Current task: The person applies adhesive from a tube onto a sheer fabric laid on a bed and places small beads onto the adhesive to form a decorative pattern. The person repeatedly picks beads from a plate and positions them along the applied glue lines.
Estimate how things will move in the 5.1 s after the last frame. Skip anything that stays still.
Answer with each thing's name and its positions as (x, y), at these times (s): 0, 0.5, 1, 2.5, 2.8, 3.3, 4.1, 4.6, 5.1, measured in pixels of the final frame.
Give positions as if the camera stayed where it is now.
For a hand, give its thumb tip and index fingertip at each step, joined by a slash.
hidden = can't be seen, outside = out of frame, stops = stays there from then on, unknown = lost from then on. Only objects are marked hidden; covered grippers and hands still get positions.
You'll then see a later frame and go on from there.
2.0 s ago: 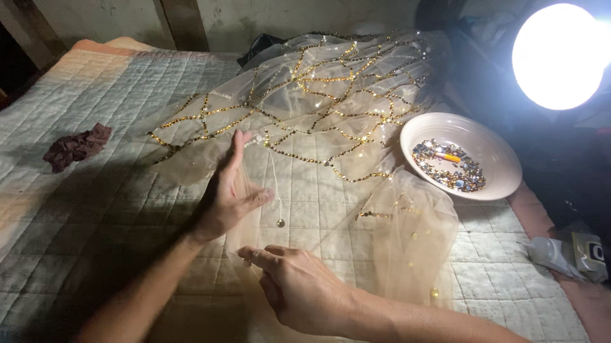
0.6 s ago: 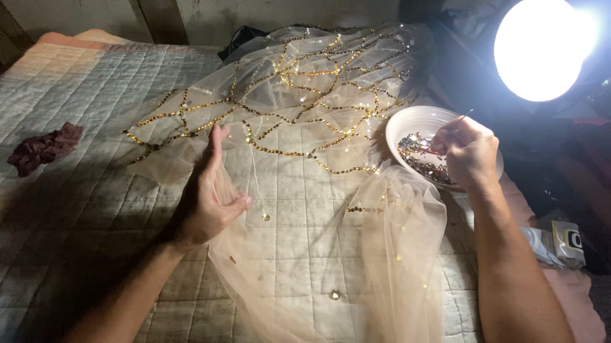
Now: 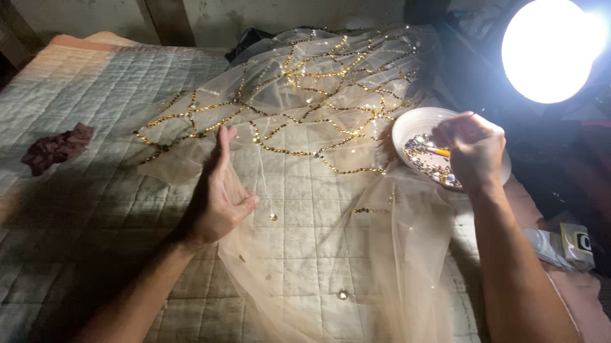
thin bead-picking stick: (454, 125) (299, 135) (289, 139) (465, 135) (452, 147) (395, 119) (288, 141) (383, 140) (464, 138)
sheer beige fabric with gold beads: (304, 136) (303, 136) (302, 121) (303, 135) (301, 136) (304, 135) (301, 121) (304, 135) (304, 134)
right hand: (443, 125)/(439, 123) (294, 138)/(285, 134) (282, 142)/(274, 140) (467, 131)/(459, 134) (455, 142)/(448, 143) (396, 122)/(383, 122) (280, 140)/(272, 141) (439, 100)/(428, 99) (473, 147)/(455, 141)

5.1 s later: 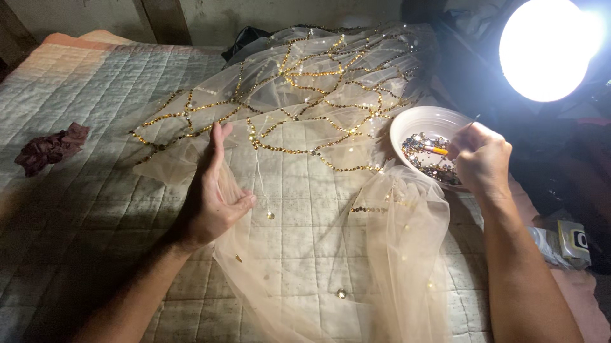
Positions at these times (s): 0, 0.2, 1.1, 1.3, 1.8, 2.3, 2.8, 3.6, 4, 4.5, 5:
thin bead-picking stick: (460, 136) (458, 137) (450, 140) (449, 140) (312, 140) (286, 143) (316, 131) (305, 135) (351, 131) (452, 145) (459, 137)
right hand: (470, 145)/(452, 139) (464, 146)/(454, 152) (449, 135)/(445, 139) (446, 135)/(442, 137) (316, 141)/(306, 140) (284, 145)/(277, 146) (319, 127)/(315, 131) (307, 130)/(301, 130) (361, 128)/(348, 128) (453, 140)/(447, 142) (455, 130)/(447, 132)

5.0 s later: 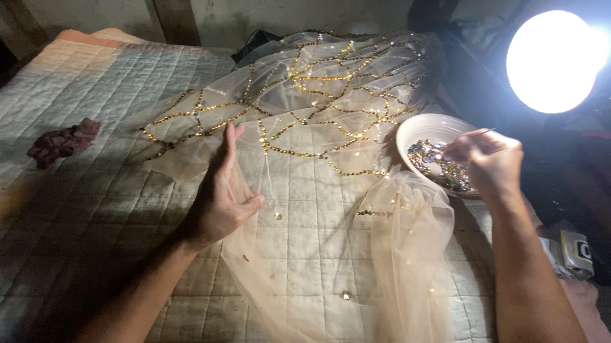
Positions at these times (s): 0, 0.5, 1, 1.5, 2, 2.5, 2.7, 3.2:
thin bead-picking stick: (463, 143) (303, 146) (288, 148) (449, 127) (449, 155) (337, 143) (304, 153) (292, 153)
right hand: (458, 136)/(451, 138) (305, 143)/(297, 142) (288, 146)/(281, 150) (445, 118)/(439, 124) (452, 148)/(447, 150) (344, 142)/(333, 146) (308, 148)/(297, 150) (294, 151)/(285, 152)

